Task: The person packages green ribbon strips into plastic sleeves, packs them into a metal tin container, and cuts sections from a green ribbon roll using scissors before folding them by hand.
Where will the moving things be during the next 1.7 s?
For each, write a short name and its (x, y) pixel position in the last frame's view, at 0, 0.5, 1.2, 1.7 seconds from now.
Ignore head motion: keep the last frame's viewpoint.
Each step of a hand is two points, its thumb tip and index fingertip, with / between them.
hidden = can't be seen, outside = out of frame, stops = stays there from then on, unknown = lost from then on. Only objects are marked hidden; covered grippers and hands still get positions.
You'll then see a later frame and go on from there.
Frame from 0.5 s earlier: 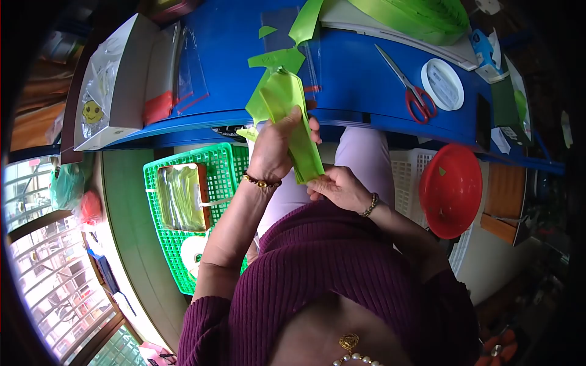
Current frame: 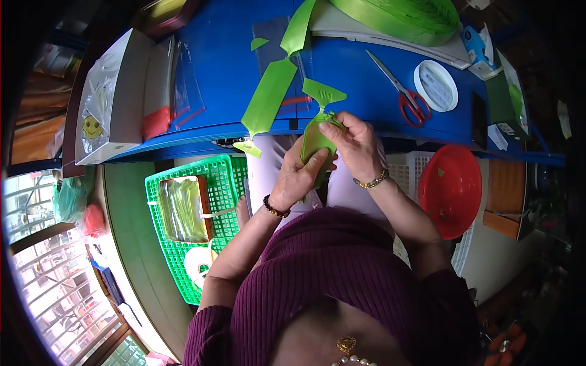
folded green ribbon strip: (318, 142) (310, 145) (318, 151) (318, 160)
left hand: (325, 148)/(328, 148) (311, 150)/(311, 142) (317, 156)/(318, 146) (320, 162)/(320, 158)
right hand: (322, 125)/(323, 129) (326, 129)/(331, 109) (317, 137)/(335, 102) (344, 121)/(358, 96)

